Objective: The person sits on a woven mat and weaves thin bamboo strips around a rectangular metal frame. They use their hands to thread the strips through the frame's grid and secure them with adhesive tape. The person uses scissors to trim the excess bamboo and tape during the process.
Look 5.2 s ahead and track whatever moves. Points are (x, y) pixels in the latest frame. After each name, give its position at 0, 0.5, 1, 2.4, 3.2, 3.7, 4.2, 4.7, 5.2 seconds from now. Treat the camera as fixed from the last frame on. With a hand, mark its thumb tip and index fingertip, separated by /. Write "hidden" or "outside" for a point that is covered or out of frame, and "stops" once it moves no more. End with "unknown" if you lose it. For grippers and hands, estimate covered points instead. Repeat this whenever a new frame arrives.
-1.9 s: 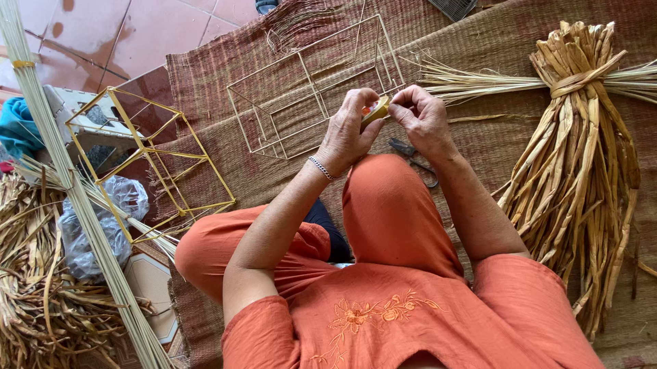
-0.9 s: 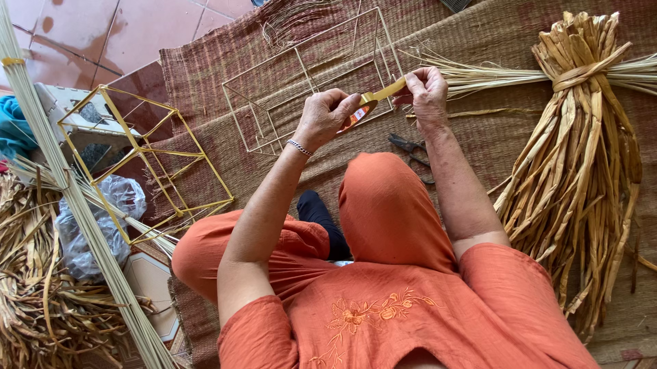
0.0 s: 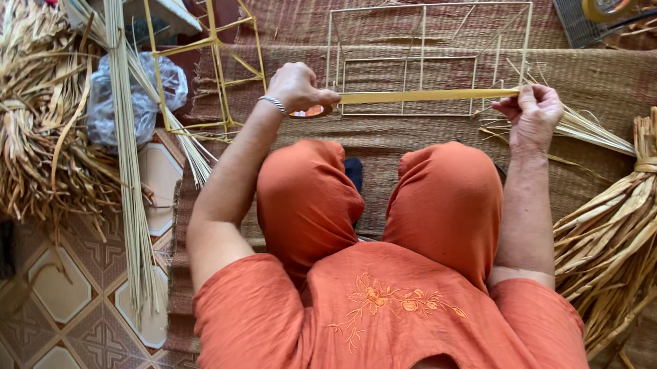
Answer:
roll of yellow tape: (308, 107) (312, 107) (330, 108) (329, 123) (330, 106) (329, 109) (310, 95) (333, 71) (416, 28)
white rectangular wire frame: (426, 58) (424, 58) (422, 60) (414, 43) (410, 34) (412, 19) (407, 17) (419, 13) (396, 9)
left hand: (338, 100)/(307, 98) (338, 98)/(303, 102) (332, 106)/(331, 98) (347, 99)/(342, 99) (338, 104)/(330, 72) (331, 108)/(329, 112) (316, 90)/(305, 97) (302, 39)/(319, 73) (396, 6)/(404, 26)
right hand: (528, 83)/(527, 85) (527, 82)/(526, 85) (524, 85)/(531, 81) (522, 25)/(512, 28) (382, 73)/(386, 69) (342, 84)/(343, 79) (337, 85)/(338, 83) (362, 13)/(367, 17) (492, 3)/(497, 11)

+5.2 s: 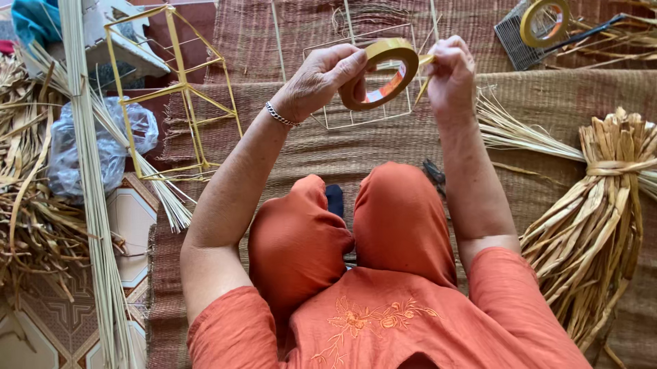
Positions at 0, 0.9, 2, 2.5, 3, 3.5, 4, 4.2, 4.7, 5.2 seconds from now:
roll of yellow tape: (379, 74) (266, 95) (246, 91) (266, 111) (290, 109) (315, 106) (311, 124) (314, 124) (371, 56) (375, 113)
white rectangular wire frame: (359, 56) (371, 63) (377, 54) (375, 55) (379, 61) (384, 64) (384, 58) (387, 55) (357, 52) (367, 69)
left hand: (359, 56)/(368, 71) (292, 73)/(274, 78) (315, 84)/(303, 82) (338, 101)/(328, 101) (341, 110)/(332, 101) (325, 104)/(317, 68) (302, 108)/(306, 121) (318, 107)/(314, 126) (341, 56)/(352, 63) (367, 103)/(371, 111)
right hand: (441, 49)/(445, 55) (435, 78)/(445, 71) (410, 81)/(417, 82) (456, 39)/(457, 46) (371, 78)/(378, 77) (335, 97)/(337, 93) (332, 96)/(335, 95) (329, 94)/(344, 94) (455, 33)/(458, 40) (447, 87)/(453, 92)

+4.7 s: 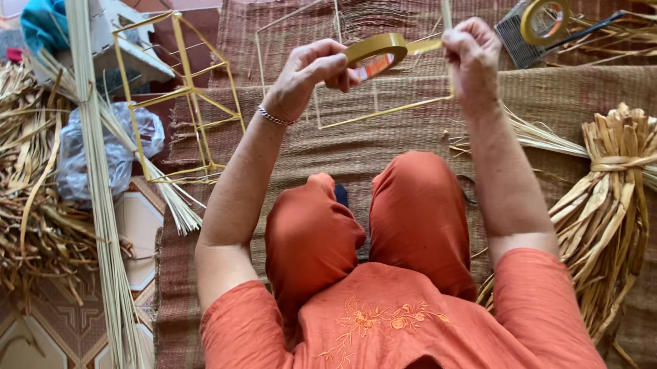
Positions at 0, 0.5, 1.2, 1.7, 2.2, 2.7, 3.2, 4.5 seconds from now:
roll of yellow tape: (368, 58) (374, 115) (272, 119) (258, 124) (245, 129) (251, 127) hidden (304, 139)
white rectangular wire frame: (354, 56) (365, 73) (373, 75) (373, 77) (368, 85) (366, 78) (375, 79) (389, 55)
left hand: (338, 58)/(349, 65) (365, 106)/(370, 113) (283, 101)/(274, 106) (291, 110)/(269, 108) (304, 117)/(293, 114) (301, 119)/(298, 118) (314, 118)/(310, 118) (301, 120)/(300, 136)
right hand: (450, 33)/(454, 41) (444, 88)/(451, 93) (447, 87)/(454, 88) (446, 85)/(457, 82) (392, 108)/(397, 103) (461, 73)/(456, 71) (378, 98)/(382, 97) (316, 93)/(322, 95)

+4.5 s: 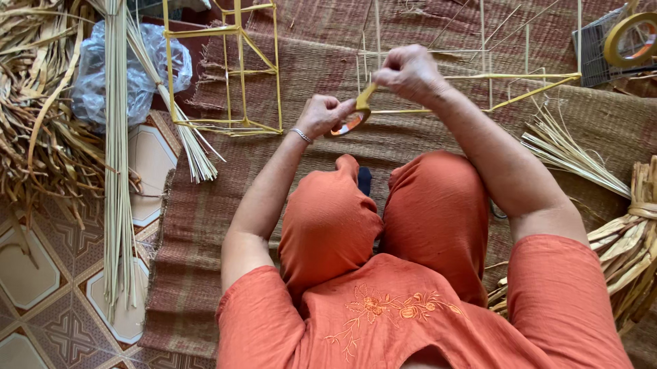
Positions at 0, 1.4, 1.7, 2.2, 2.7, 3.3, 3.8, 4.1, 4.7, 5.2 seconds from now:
roll of yellow tape: (349, 120) (349, 65) (359, 67) (324, 49) (369, 75) (405, 92) (482, 119) (480, 120) (462, 116) (455, 87)
white rectangular wire frame: (470, 53) (465, 64) (467, 67) (461, 70) (467, 69) (456, 57) (469, 52) (468, 54) (464, 62) (475, 67)
left hand: (352, 100)/(345, 117) (387, 54)/(357, 46) (385, 52)/(378, 36) (398, 73)/(378, 68) (438, 89)/(420, 93) (475, 99)/(464, 100) (485, 117)/(490, 92) (470, 121)/(505, 68) (440, 118)/(451, 119) (461, 84)/(450, 85)
right hand: (377, 76)/(383, 79) (541, 84)/(552, 82) (543, 87)/(558, 83) (491, 94)/(500, 92) (561, 62)/(568, 54) (517, 51)/(504, 54) (540, 54)/(525, 50) (501, 89)/(490, 91) (511, 85)/(499, 91) (519, 93)/(515, 87)

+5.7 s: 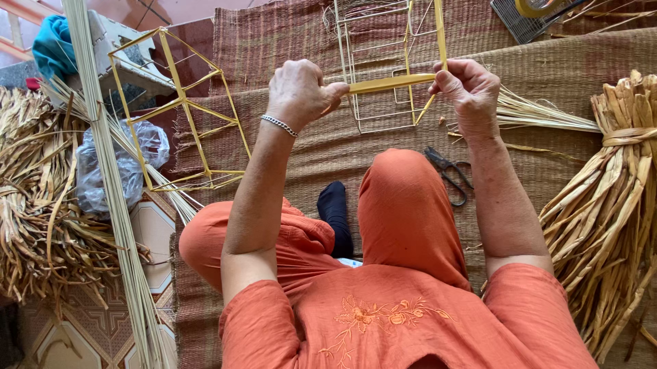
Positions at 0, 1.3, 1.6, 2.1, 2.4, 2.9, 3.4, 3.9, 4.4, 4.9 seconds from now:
roll of yellow tape: (331, 94) (299, 103) (331, 115) (403, 102) (401, 106) (418, 96) (415, 70) (302, 70) (285, 80) hidden
white rectangular wire frame: (390, 59) (388, 60) (373, 49) (361, 41) (366, 43) (388, 51) (402, 50) (400, 50) (400, 53) (403, 55)
left hand: (347, 87)/(322, 102) (359, 93)/(359, 86) (403, 93)/(384, 94) (399, 119)/(408, 76) (386, 117)/(391, 95) (397, 96)/(413, 81) (425, 68)/(413, 59) (310, 48)/(310, 51) (322, 66)/(290, 63) (334, 71)/(331, 69)
right hand: (440, 71)/(438, 68) (427, 73)/(432, 69) (451, 49)/(459, 39) (420, 70)/(412, 76) (439, 55)/(429, 66) (469, 53)/(458, 67) (467, 68)/(463, 72) (473, 66)/(469, 72) (473, 65)/(472, 70) (466, 63)/(460, 64)

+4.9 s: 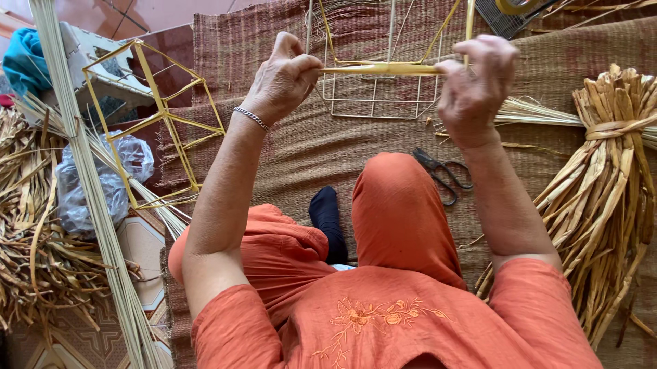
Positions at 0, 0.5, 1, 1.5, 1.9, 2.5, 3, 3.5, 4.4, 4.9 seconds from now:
roll of yellow tape: hidden hidden hidden (315, 96) (316, 112) (325, 107) (341, 56) (421, 80) (267, 101) hidden
white rectangular wire frame: (388, 53) (381, 54) (382, 54) (391, 50) (393, 44) (406, 42) (399, 34) (369, 54) (382, 55) (381, 61)
left hand: (319, 73)/(316, 70) (319, 71)/(311, 76) (352, 84)/(344, 90) (309, 102)/(302, 71) (312, 82)/(312, 77) (324, 87)/(311, 72) (338, 97)/(329, 84) (402, 78)/(408, 78) (287, 88)/(266, 90) (292, 90)/(271, 82)
right hand: (451, 58)/(445, 60) (404, 69)/(411, 69) (425, 60)/(422, 50) (418, 58)/(422, 58) (417, 56)/(417, 54) (346, 84)/(353, 73) (389, 0)/(395, 13) (461, 62)/(466, 72) (464, 73)/(470, 80) (463, 74)/(471, 80)

